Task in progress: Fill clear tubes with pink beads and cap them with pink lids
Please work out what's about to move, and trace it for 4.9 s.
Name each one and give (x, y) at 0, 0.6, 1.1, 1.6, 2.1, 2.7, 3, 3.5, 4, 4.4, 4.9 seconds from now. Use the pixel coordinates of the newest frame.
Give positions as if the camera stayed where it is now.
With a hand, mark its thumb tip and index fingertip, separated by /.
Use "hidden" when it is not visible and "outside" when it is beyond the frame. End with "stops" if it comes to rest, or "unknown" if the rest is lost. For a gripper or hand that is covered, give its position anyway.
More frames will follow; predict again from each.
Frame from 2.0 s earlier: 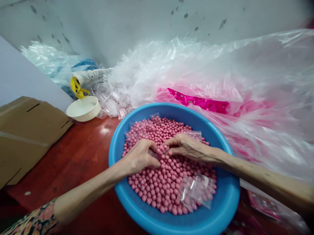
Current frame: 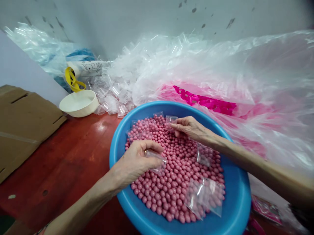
clear plastic tube: (171, 123) (169, 129) (168, 135) (168, 120) stops
clear plastic tube: (156, 161) (148, 150) (147, 150) (148, 152) (150, 148) (155, 155) (157, 158) (155, 161) (151, 165) (154, 168) (153, 156)
left hand: (165, 163)/(165, 152) (158, 144)/(155, 139) (156, 143)/(153, 138) (157, 147)/(155, 140) (152, 139)/(149, 135) (137, 146)/(143, 146) (137, 148)/(144, 149) (153, 166)/(151, 150) (162, 168)/(156, 156) (163, 172)/(157, 165) (150, 159)/(157, 155)
right hand: (171, 124)/(177, 134) (170, 147)/(170, 154) (170, 138)/(178, 147) (172, 122)/(178, 129) (152, 158)/(147, 142) (174, 151)/(169, 154) (160, 155)/(163, 161) (156, 167)/(159, 158) (153, 158)/(155, 159) (154, 161)/(156, 168) (158, 156)/(152, 156)

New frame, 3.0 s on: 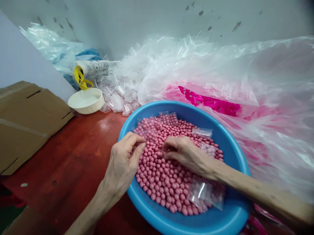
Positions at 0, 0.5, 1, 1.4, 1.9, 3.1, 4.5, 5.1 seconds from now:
clear plastic tube: (161, 154) (161, 155) (158, 159) (160, 162) (159, 152) (166, 153) (148, 141) (148, 141)
clear plastic tube: (208, 150) (208, 150) (208, 150) (208, 150) (208, 150) (208, 150) (177, 145) (177, 154)
left hand: (144, 144)/(150, 144) (159, 161)/(157, 146) (168, 161)/(162, 152) (169, 165)/(162, 160) (155, 155)/(162, 151) (153, 149)/(151, 143) (140, 142)/(138, 149) (137, 139)/(141, 140)
right hand: (165, 152)/(168, 157) (162, 160)/(165, 153) (160, 152)/(160, 154) (161, 155)/(162, 163) (164, 151)/(159, 151) (165, 156)/(161, 157) (177, 144)/(179, 149) (176, 158)/(174, 158)

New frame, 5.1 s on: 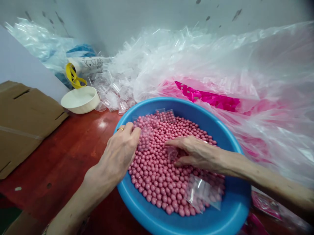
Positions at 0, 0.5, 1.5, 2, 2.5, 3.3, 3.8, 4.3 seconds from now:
clear plastic tube: (173, 153) hidden hidden (137, 149) (124, 148) stops
clear plastic tube: (197, 190) (197, 190) (197, 190) (197, 190) (185, 195) (178, 162) (171, 161) (166, 160)
left hand: (132, 138)/(136, 139) (130, 139)/(126, 145) (134, 147)/(137, 150) (139, 149)/(141, 144) (130, 143)/(126, 146) (168, 179)/(171, 166) (144, 157)/(151, 159) (142, 159)/(146, 158)
right hand: (173, 157)/(171, 156) (167, 157)/(167, 163) unknown

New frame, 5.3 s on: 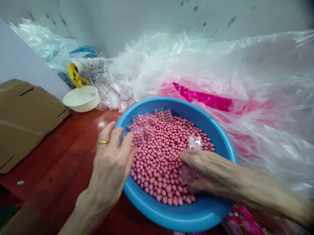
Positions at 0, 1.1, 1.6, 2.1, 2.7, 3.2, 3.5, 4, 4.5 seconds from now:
clear plastic tube: (195, 144) (195, 144) (195, 144) (195, 143) (196, 142) (180, 152) (168, 159) (174, 144) (168, 154)
clear plastic tube: (188, 175) (156, 160) (161, 153) (159, 136) (151, 127) stops
left hand: (137, 143)/(136, 136) (141, 137)/(146, 133) (140, 136)/(147, 131) (142, 134)/(145, 129) (140, 136)/(149, 125) (142, 163)/(158, 156) (145, 164)/(159, 157) (154, 162)/(157, 166) (148, 147)/(153, 148)
right hand: (190, 178)/(182, 168) (162, 164)/(165, 167) (161, 165)/(164, 163) (155, 144)/(160, 145) (186, 135)/(192, 135) (181, 160)/(171, 159) (167, 167)/(171, 161) (174, 146)/(177, 148) (168, 157)/(172, 160)

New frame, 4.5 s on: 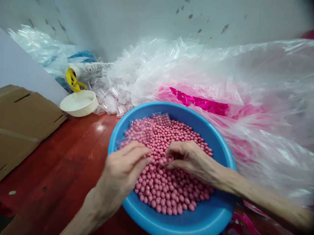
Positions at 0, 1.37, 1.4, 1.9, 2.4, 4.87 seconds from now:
clear plastic tube: (166, 161) (169, 150) (169, 150) (177, 134) (170, 132) hidden
handful of clear plastic tubes: hidden (121, 107) (121, 107) (163, 151) (205, 177) (205, 177)
right hand: (166, 164)/(170, 167) (168, 155)/(174, 156) (168, 155)/(174, 156) (175, 138)/(177, 140) (169, 134)/(171, 136) (177, 140)/(169, 112)

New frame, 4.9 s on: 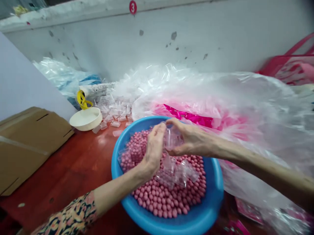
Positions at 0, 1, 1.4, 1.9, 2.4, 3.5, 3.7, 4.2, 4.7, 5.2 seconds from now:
handful of clear plastic tubes: (171, 139) (189, 163) (182, 161) (179, 159) stops
clear plastic tube: hidden hidden hidden hidden hidden (159, 175) (162, 177) (170, 182) (154, 172) (155, 177)
clear plastic tube: hidden hidden hidden hidden hidden hidden hidden (187, 185) (178, 185) (169, 185)

